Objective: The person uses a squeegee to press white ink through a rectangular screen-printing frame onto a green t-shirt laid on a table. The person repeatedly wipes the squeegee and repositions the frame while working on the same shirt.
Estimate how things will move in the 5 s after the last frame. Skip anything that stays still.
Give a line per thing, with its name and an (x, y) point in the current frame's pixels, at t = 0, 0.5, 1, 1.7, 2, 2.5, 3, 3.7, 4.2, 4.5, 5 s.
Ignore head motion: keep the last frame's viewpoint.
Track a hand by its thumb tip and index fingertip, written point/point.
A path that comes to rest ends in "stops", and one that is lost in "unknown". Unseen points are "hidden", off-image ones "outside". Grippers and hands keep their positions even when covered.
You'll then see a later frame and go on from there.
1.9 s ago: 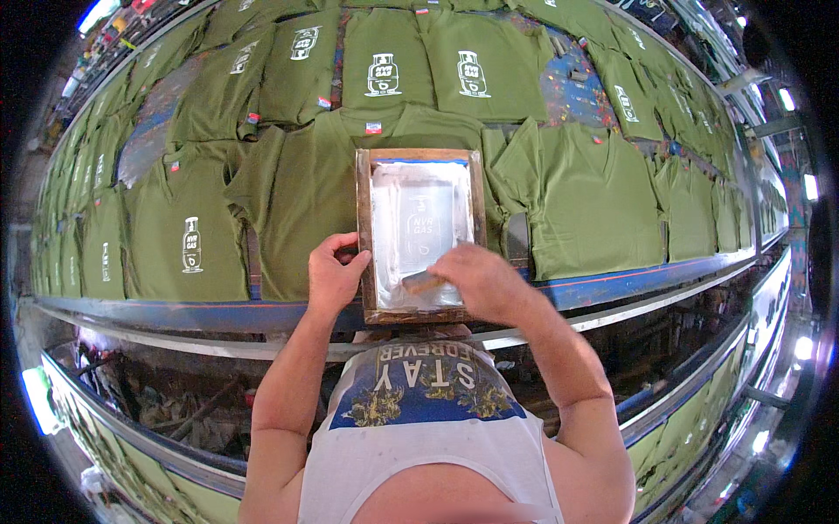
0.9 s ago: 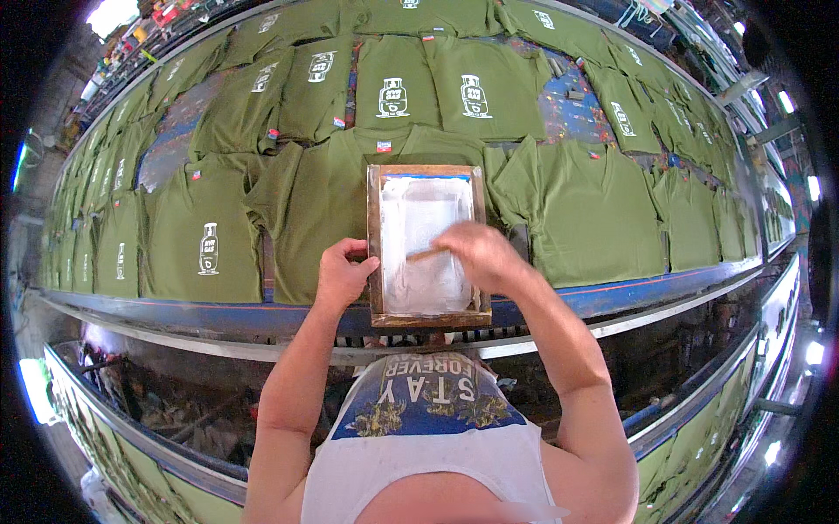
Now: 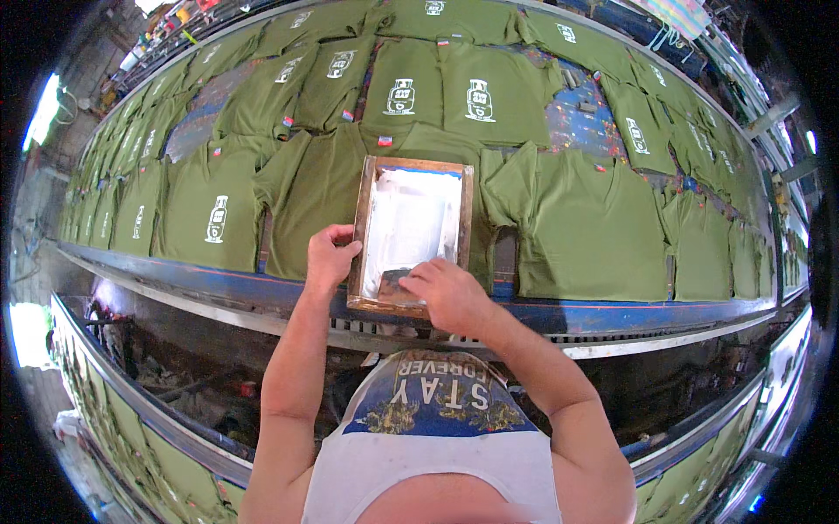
wooden screen-printing frame: (412, 236) (418, 239) (420, 238) (416, 239) (415, 240) (524, 242) (637, 270) (615, 256) (613, 257) (610, 257) (626, 255)
small wooden squeegee: (402, 287) (427, 185) (408, 257) (408, 308) (406, 314) (514, 321) (627, 327) (610, 313) (612, 314) (609, 313) (626, 307)
left hand: (358, 244)/(354, 232) (366, 248)/(362, 235) (366, 248)/(363, 231) (367, 259)/(369, 234) (363, 265)/(366, 247) (470, 265)/(470, 245) (607, 287)/(616, 272) (582, 275)/(587, 262) (581, 276)/(585, 265) (579, 276)/(582, 263) (574, 251)/(586, 233)
right hand: (425, 299)/(410, 286) (449, 191)/(430, 178) (432, 270)/(413, 252) (468, 291)/(475, 261) (472, 281)/(475, 260) (568, 295)/(576, 266) (660, 309)/(661, 295) (639, 294)/(645, 275) (643, 294)/(646, 275) (640, 293)/(643, 276) (635, 324)/(635, 308)

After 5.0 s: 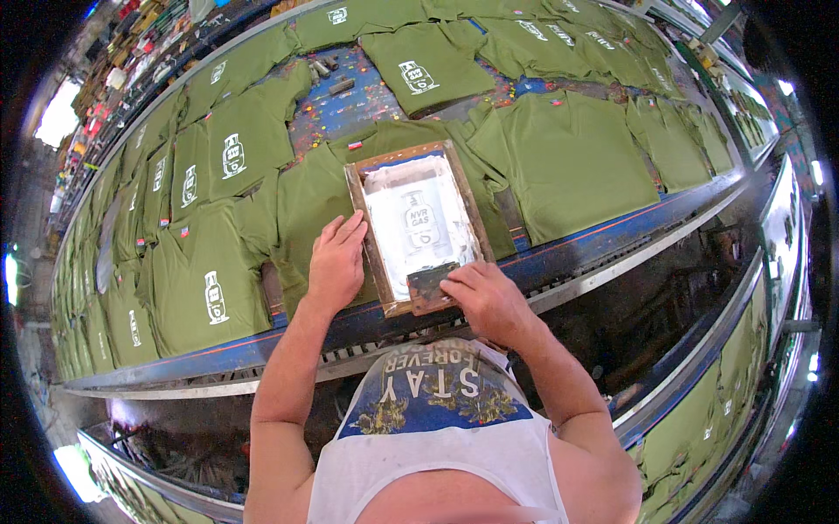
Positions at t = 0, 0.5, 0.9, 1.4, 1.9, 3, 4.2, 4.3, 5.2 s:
small wooden squeegee: (435, 288) (443, 277) (441, 279) (415, 208) (411, 199) (431, 259) (413, 213) (407, 183) (403, 189)
left hand: (355, 249)/(361, 224) (377, 242)/(373, 225) (388, 247)/(374, 226) (379, 256)/(366, 227) (374, 263)/(363, 234) (366, 256)/(357, 206) (364, 253)/(357, 208) (364, 250)/(357, 210) (362, 248)/(350, 202)
right hand: (462, 302)/(447, 285) (476, 280)/(451, 265) (469, 291)/(444, 274) (440, 215)/(418, 202) (433, 200)/(412, 195) (451, 274)/(431, 258) (439, 203)/(418, 198) (432, 182)/(412, 175) (427, 189)/(408, 180)

